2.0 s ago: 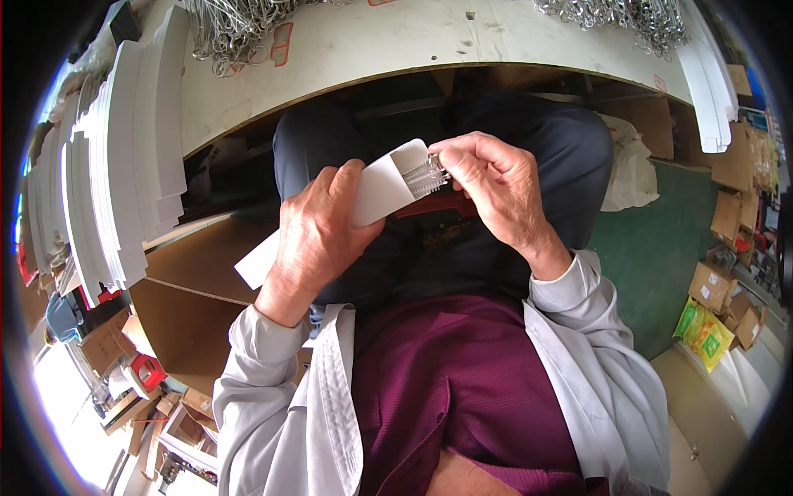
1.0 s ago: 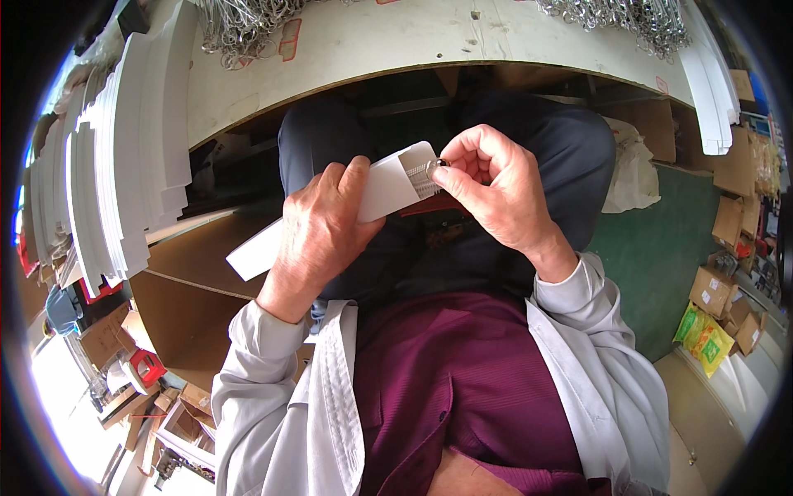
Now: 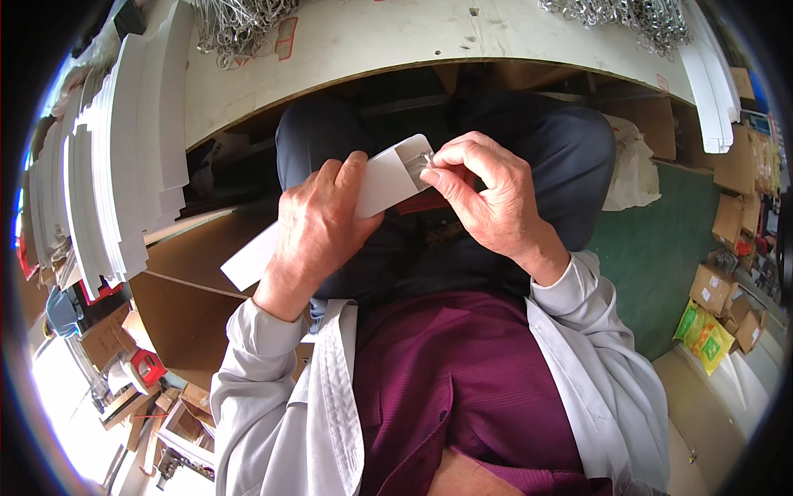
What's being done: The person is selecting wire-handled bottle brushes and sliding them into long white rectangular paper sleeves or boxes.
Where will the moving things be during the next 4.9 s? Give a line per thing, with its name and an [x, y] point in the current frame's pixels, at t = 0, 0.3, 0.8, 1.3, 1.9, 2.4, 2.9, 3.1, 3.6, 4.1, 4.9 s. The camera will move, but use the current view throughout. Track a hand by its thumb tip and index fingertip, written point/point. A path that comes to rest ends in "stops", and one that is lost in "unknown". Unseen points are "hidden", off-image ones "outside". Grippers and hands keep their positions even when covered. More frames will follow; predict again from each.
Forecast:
long white paper box: [349, 202] [351, 205] [353, 208] [356, 207] [358, 210] [357, 208] [358, 207] [360, 211] [362, 206] [370, 208] [391, 211]
bundle of wire-handled brushes: [419, 167] [414, 168] [416, 167] [423, 173] [421, 178] [429, 191] [427, 185] [420, 189] [410, 163] hidden hidden
left hand: [369, 205]/[361, 159] [370, 207]/[362, 160] [372, 212]/[368, 167] [374, 214]/[370, 164] [375, 215]/[373, 168] [375, 215]/[372, 165] [376, 212]/[372, 165] [378, 214]/[372, 169] [386, 213]/[364, 163] [391, 220]/[365, 172] [407, 226]/[389, 164]
right hand: [429, 171]/[442, 165] [417, 179]/[428, 173] [415, 179]/[420, 159] [424, 168]/[434, 165] [428, 173]/[420, 167] [421, 176]/[422, 172] [420, 165]/[430, 161] [412, 170]/[418, 165] [418, 181]/[422, 151] [429, 190]/[413, 172] [425, 193]/[421, 163]

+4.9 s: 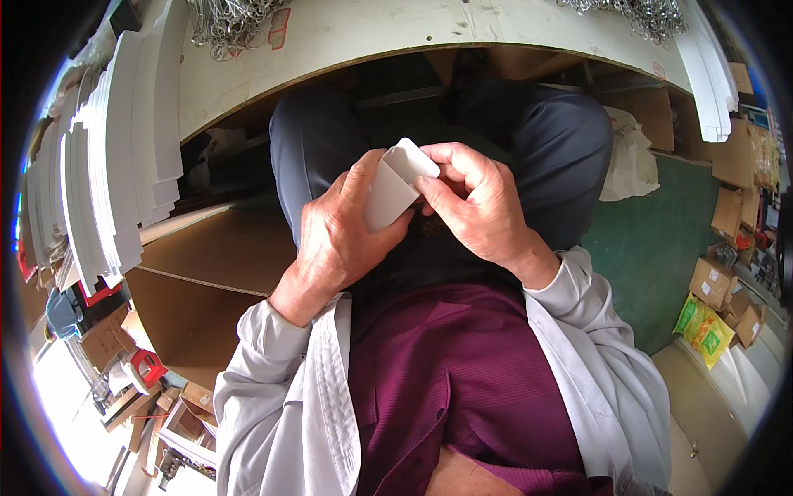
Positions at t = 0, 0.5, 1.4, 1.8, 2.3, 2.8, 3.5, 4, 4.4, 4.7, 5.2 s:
long white paper box: [384, 198] [388, 198] [391, 202] [393, 203] [388, 199] [396, 201] [396, 196] [394, 191] [386, 194] [395, 183] [365, 189]
left hand: [401, 214]/[382, 151] [408, 211]/[389, 142] [406, 211]/[396, 147] [405, 213]/[395, 153] [412, 208]/[380, 145] [413, 207]/[387, 151] [406, 206]/[382, 162] [402, 202]/[381, 155] [391, 204]/[372, 157] [398, 214]/[378, 155] [324, 222]/[329, 201]
right hand: [418, 179]/[413, 150] [416, 179]/[414, 163] [415, 183]/[407, 166] [415, 182]/[406, 183] [396, 201]/[398, 162] [399, 179]/[394, 166] [403, 180]/[406, 177] [391, 199]/[386, 147] [384, 211]/[380, 154] [399, 183]/[393, 135] [457, 112]/[443, 85]

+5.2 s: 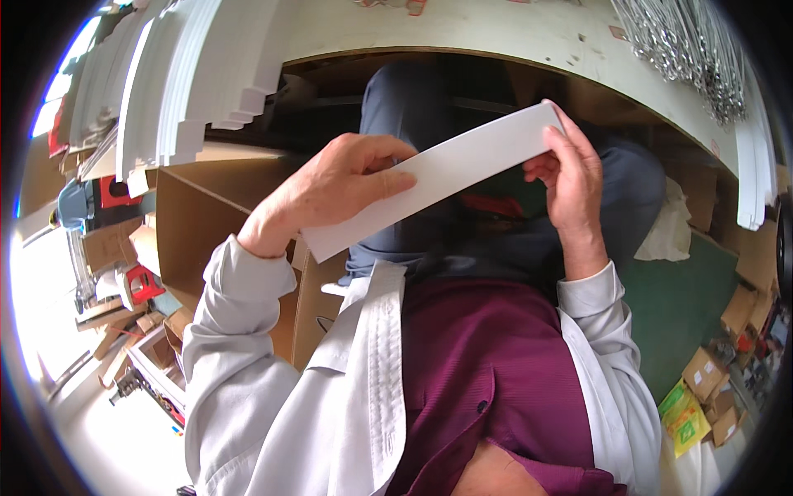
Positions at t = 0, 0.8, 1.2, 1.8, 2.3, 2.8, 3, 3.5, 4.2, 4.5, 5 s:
long white paper box: [440, 172] [360, 83] [171, 50] [141, 83] [135, 102] stops
long white paper box: hidden hidden hidden hidden hidden [753, 150] [743, 140] [726, 150] [710, 182] [701, 155] [478, 89]
left hand: [409, 182]/[414, 167] [306, 163]/[296, 141] [162, 101]/[153, 99] [140, 114]/[130, 118] [153, 95]/[136, 84] [411, 122]/[416, 100] [406, 120]/[408, 102] [437, 126]/[436, 107] [443, 126]/[441, 110] [485, 147]/[499, 121] [509, 140]/[553, 82]
right hand: [550, 130]/[541, 104] [550, 95]/[539, 63] [562, 60]/[561, 47] [564, 63]/[559, 54] [591, 81]/[590, 75] [733, 179]/[752, 178] [726, 180]/[743, 178] [723, 191]/[738, 188] [675, 222]/[670, 210] [643, 215]/[680, 188] [570, 178]/[580, 110]

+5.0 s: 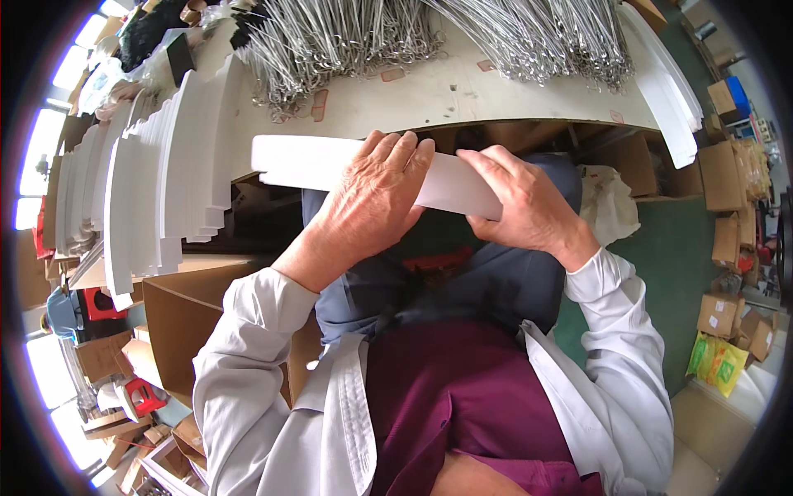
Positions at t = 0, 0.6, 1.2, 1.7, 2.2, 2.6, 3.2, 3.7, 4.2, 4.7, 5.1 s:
long white paper box: [378, 170] [362, 200] [355, 215] [356, 213] [364, 207] [362, 183] [368, 162] [386, 103] [399, 118] [401, 118] [389, 174]
left hand: [415, 201]/[432, 141] [400, 211]/[406, 160] [400, 218]/[403, 172] [399, 217]/[401, 171] [401, 216]/[404, 170] [419, 183]/[417, 152] [400, 178]/[390, 132] [379, 123]/[363, 84] [395, 143]/[377, 102] [354, 152]/[343, 110] [353, 206]/[350, 159]
right hand: [478, 212]/[464, 154] [456, 197]/[471, 156] [446, 200]/[461, 174] [451, 187]/[453, 189] [463, 176]/[459, 185] [445, 184]/[436, 134] [446, 165]/[430, 117] [453, 110]/[442, 72] [442, 144]/[445, 89] [472, 130]/[484, 82] [476, 152]/[465, 129]

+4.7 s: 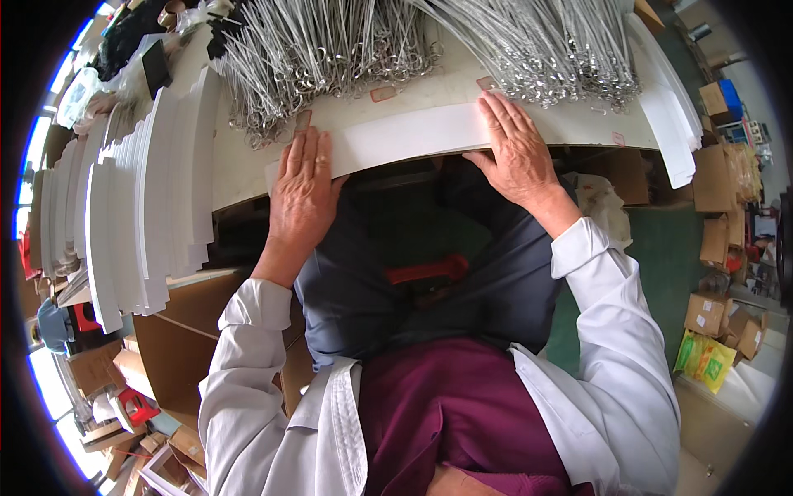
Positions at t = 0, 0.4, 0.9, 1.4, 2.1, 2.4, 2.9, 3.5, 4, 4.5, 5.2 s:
long white paper box: [390, 139] [377, 203] [381, 237] [391, 267] [392, 270] [394, 272] [402, 274] [393, 273] [396, 270] [351, 152] [346, 142]
left hand: [340, 175]/[327, 131] [341, 238]/[336, 189] [388, 263]/[365, 221] [408, 291]/[388, 239] [409, 283]/[397, 245] [410, 280]/[387, 242] [413, 286]/[393, 255] [408, 284]/[388, 249] [403, 284]/[386, 244] [329, 191]/[312, 143] [318, 96]/[315, 83]
right hand: [465, 150]/[480, 99] [470, 179]/[459, 155] [433, 239]/[442, 208] [405, 267]/[403, 272] [404, 269]/[407, 244] [401, 262]/[401, 251] [407, 254]/[410, 262] [395, 283]/[396, 251] [401, 266]/[397, 242] [452, 128]/[460, 98] [436, 127]/[444, 104]

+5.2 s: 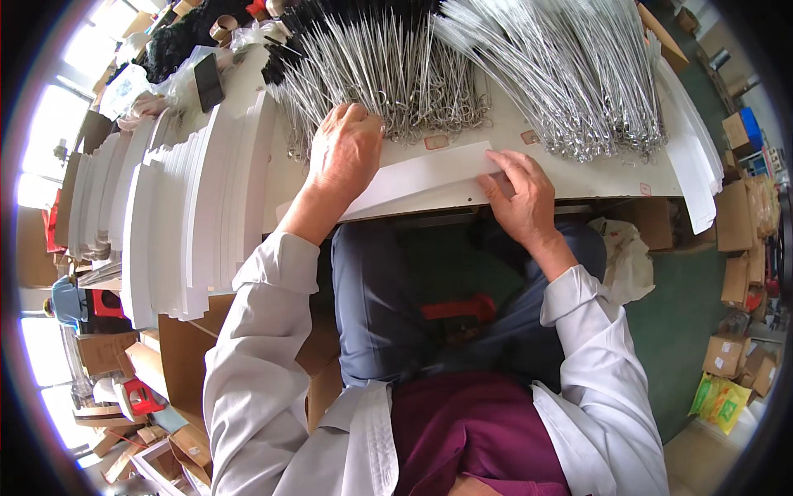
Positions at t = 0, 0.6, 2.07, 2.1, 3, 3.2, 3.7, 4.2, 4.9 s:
bunch of black-bristled wire brushes: [351, 81] [356, 44] [645, 160] [644, 159] [573, 77] [569, 70] [489, 135] [455, 222] [491, 220]
bunch of white-bristled wire brushes: hidden hidden hidden hidden [533, 39] outside [482, 169] [444, 234] [491, 223]
left hand: [375, 135]/[374, 121] [352, 92]/[345, 100] [529, 153]/[536, 133] [536, 148]/[544, 130] outside outside [326, 4]/[370, 13] [336, 130]/[347, 136] [383, 214]/[371, 161]
right hand: [484, 175]/[493, 153] [453, 159]/[459, 129] [625, 171]/[597, 174] [626, 172]/[597, 176] [559, 77]/[540, 96] [554, 77]/[538, 97] [506, 177]/[467, 206] [478, 259]/[457, 272] [517, 262]/[503, 245]

